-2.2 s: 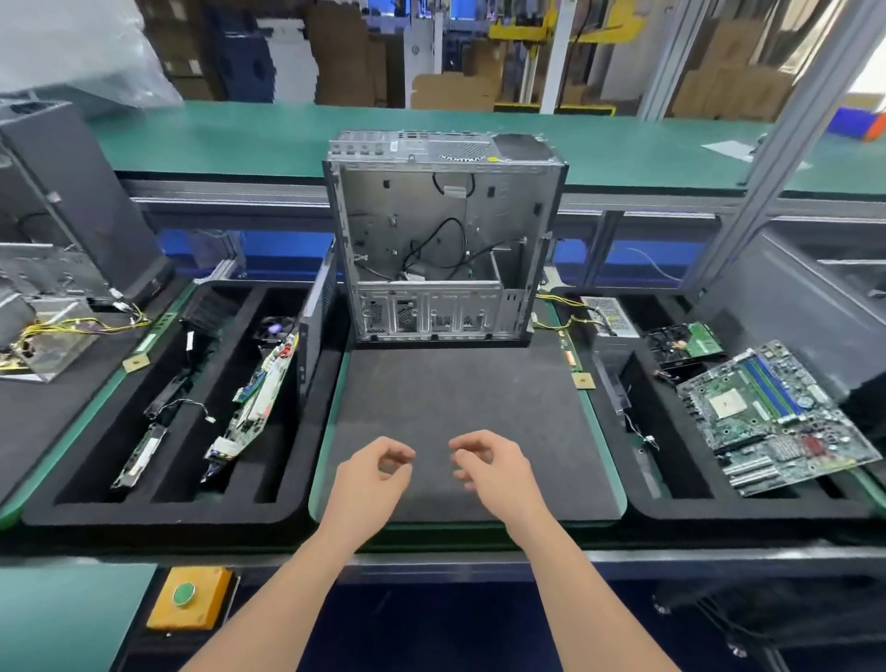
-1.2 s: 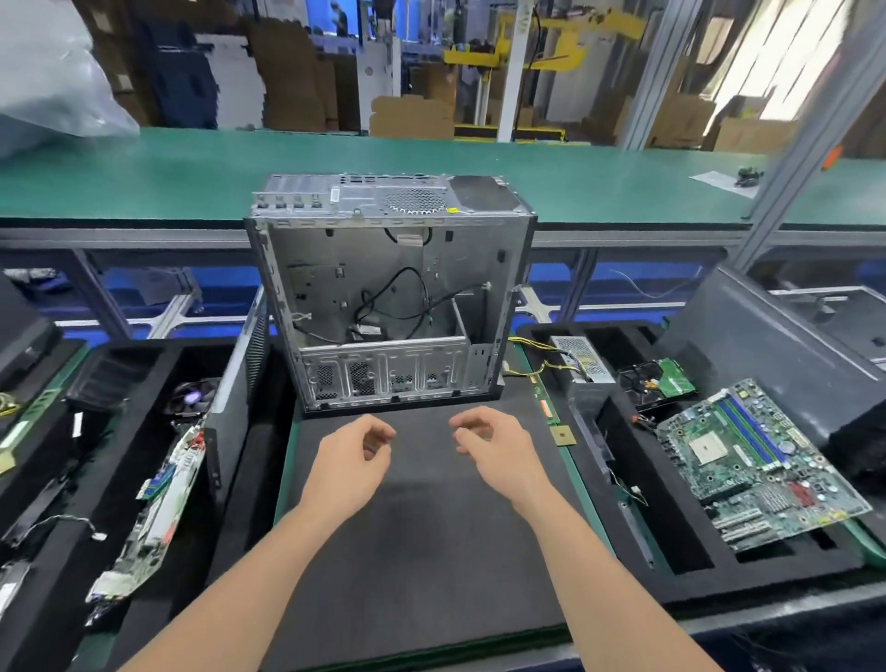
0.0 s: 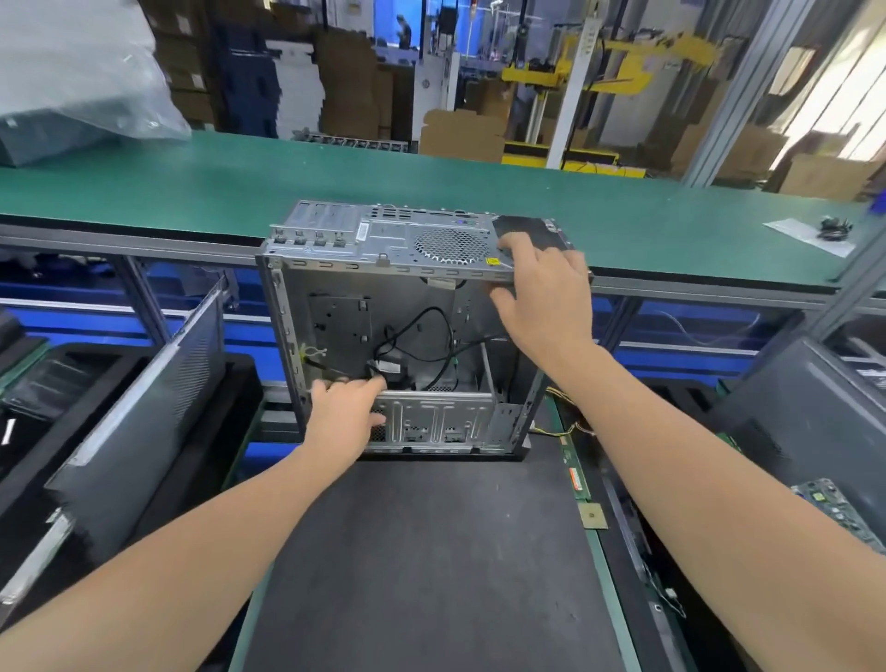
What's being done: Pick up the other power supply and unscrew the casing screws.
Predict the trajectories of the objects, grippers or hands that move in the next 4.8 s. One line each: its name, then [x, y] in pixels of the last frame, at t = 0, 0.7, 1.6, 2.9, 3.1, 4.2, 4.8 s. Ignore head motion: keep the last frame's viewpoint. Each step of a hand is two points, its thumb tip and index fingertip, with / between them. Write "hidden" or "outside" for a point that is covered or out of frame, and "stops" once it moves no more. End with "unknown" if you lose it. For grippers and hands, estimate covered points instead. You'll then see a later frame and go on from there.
orange and black screwdriver: hidden hidden outside outside outside [519, 603] [562, 600]
left hand: [376, 415]/[374, 398] [391, 395]/[396, 381] outside outside outside [501, 584]/[495, 584] [537, 574]/[547, 582]
right hand: [497, 282]/[507, 248] [507, 296]/[504, 269] outside outside outside [520, 588]/[519, 588] [554, 595]/[567, 593]

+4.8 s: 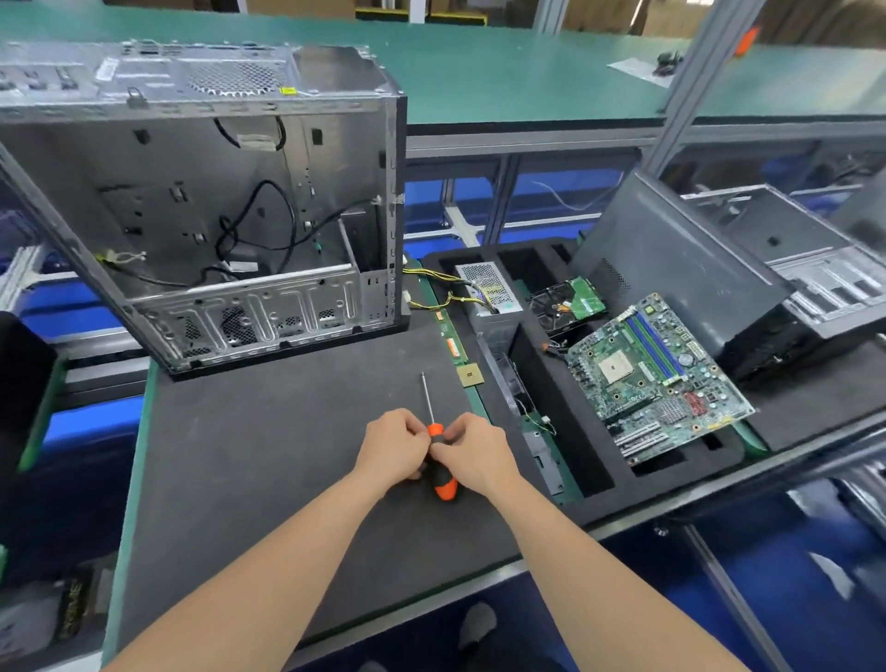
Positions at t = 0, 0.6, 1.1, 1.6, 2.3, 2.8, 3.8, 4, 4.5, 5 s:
orange and black screwdriver: [438, 446] [441, 448] [441, 448] [441, 448] [441, 448] [441, 448] [441, 448] [447, 420] [372, 352] [330, 343]
gray power supply with yellow cables: [490, 302] [490, 302] [487, 292] [514, 259] [409, 399] [280, 491] [270, 493] [270, 494] stops
left hand: [416, 433]/[426, 437] [459, 337]/[452, 315] [471, 323]/[463, 291] [486, 259]/[496, 268] [327, 365]/[347, 382] [184, 478]/[221, 479] [339, 448]/[281, 406] [336, 448]/[285, 416] [278, 429]/[297, 394] [272, 424]/[301, 402]
right hand: [433, 445]/[447, 441] [476, 308]/[515, 279] [467, 295]/[507, 259] [536, 226]/[548, 216] [435, 386]/[429, 361] [308, 434]/[310, 439] [417, 470]/[439, 432] [441, 438]/[451, 416] [378, 344]/[388, 324] [336, 337]/[339, 310]

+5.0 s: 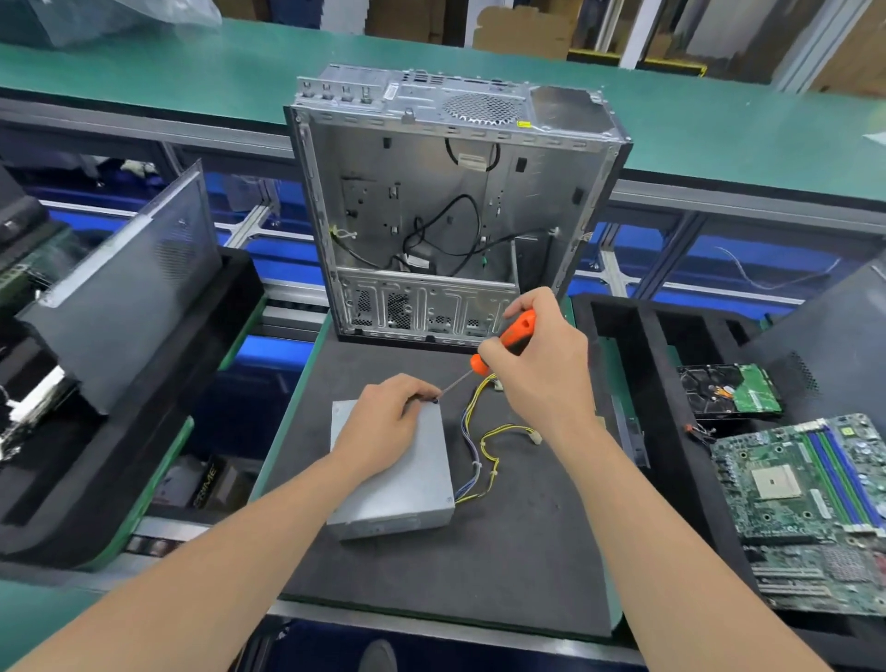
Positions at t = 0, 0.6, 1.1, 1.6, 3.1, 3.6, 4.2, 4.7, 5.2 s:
orange and black screwdriver: [491, 352] [491, 350] [480, 346] [444, 342] [428, 329] [424, 331] [437, 327] [441, 344] [438, 333]
left hand: [407, 405]/[436, 394] [408, 403]/[438, 395] [411, 403]/[436, 395] [437, 401]/[430, 400] stops
right hand: [496, 348]/[508, 325] [492, 341]/[509, 318] [478, 344]/[488, 315] [441, 322]/[440, 322] [400, 299]/[425, 314] [383, 324]/[414, 332] [432, 312]/[430, 303] [418, 288]/[467, 307] [448, 342]/[429, 324]

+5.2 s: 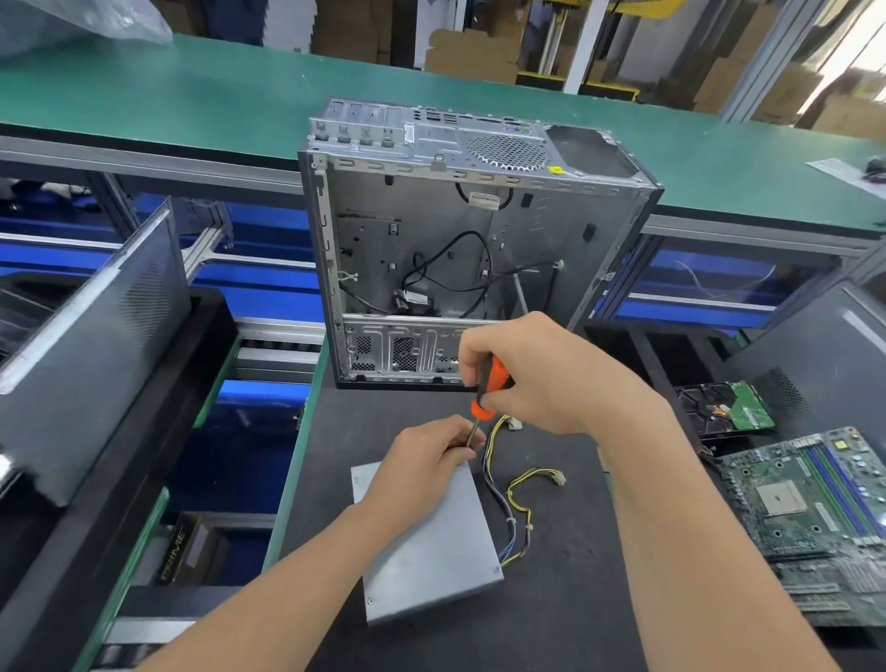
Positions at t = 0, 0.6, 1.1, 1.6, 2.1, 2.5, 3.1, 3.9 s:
right hand: [492, 403]/[475, 387] [470, 384]/[474, 375] [488, 404]/[486, 374] [472, 389]/[462, 383] [476, 352]/[524, 361] [492, 409]/[455, 402] [476, 383]/[475, 378] [480, 398]/[472, 380]

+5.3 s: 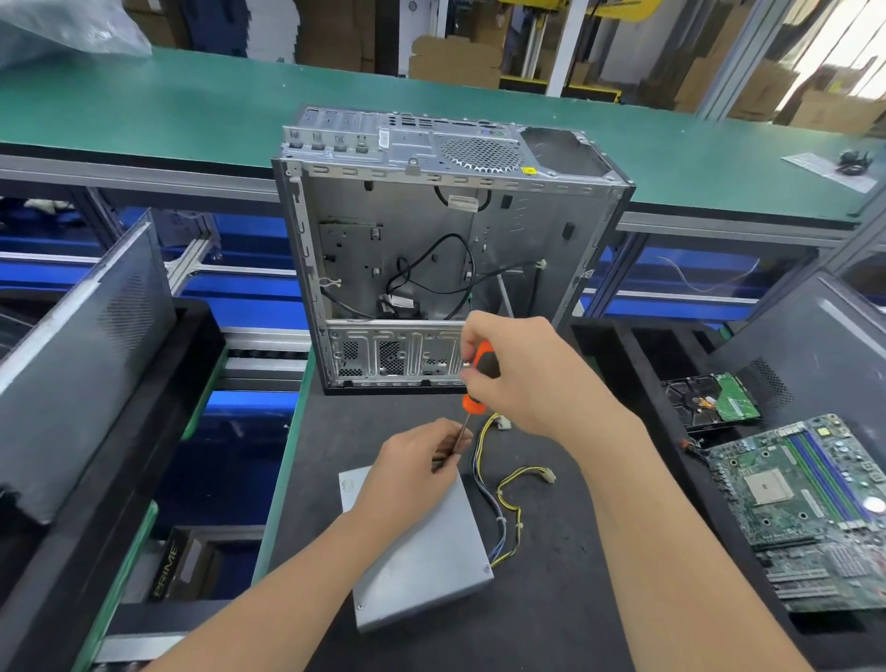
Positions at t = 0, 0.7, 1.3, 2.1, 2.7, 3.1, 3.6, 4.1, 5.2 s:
orange and black screwdriver: [476, 391] [472, 388] [492, 397] [499, 426] [530, 507] [545, 511] [540, 514] [526, 512] [521, 518]
left hand: [446, 457]/[465, 438] [431, 450]/[454, 424] [379, 423]/[379, 401] [405, 440]/[435, 426] [472, 545]/[504, 559] [470, 544]/[502, 559] [469, 545]/[494, 566] [492, 575]/[496, 568] [497, 569]/[494, 570]
right hand: [468, 369]/[472, 361] [463, 366]/[461, 359] [485, 380]/[487, 376] [494, 387]/[505, 385] [511, 463]/[529, 455] [527, 465]/[547, 464] [521, 468]/[541, 464] [505, 509]/[516, 503] [491, 474]/[515, 486]

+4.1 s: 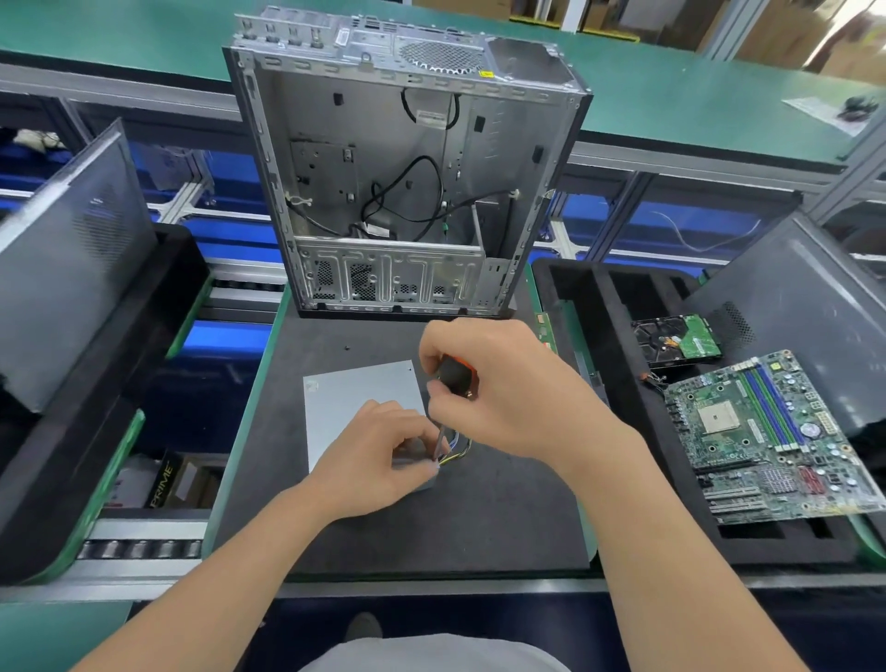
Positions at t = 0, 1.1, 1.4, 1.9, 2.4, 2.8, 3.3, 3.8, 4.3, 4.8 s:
orange and black screwdriver: [451, 385] [449, 393] [444, 403] [444, 390] [455, 392] [439, 384] [431, 396] [448, 404] [442, 393] [441, 395]
right hand: [433, 383]/[442, 376] [425, 355]/[445, 366] [477, 401]/[433, 399] [438, 374]/[430, 366] [435, 350]/[464, 360] [407, 386]/[428, 366] [437, 393]/[411, 376] [411, 344]/[469, 373] [414, 403]/[417, 383] [441, 403]/[419, 366]

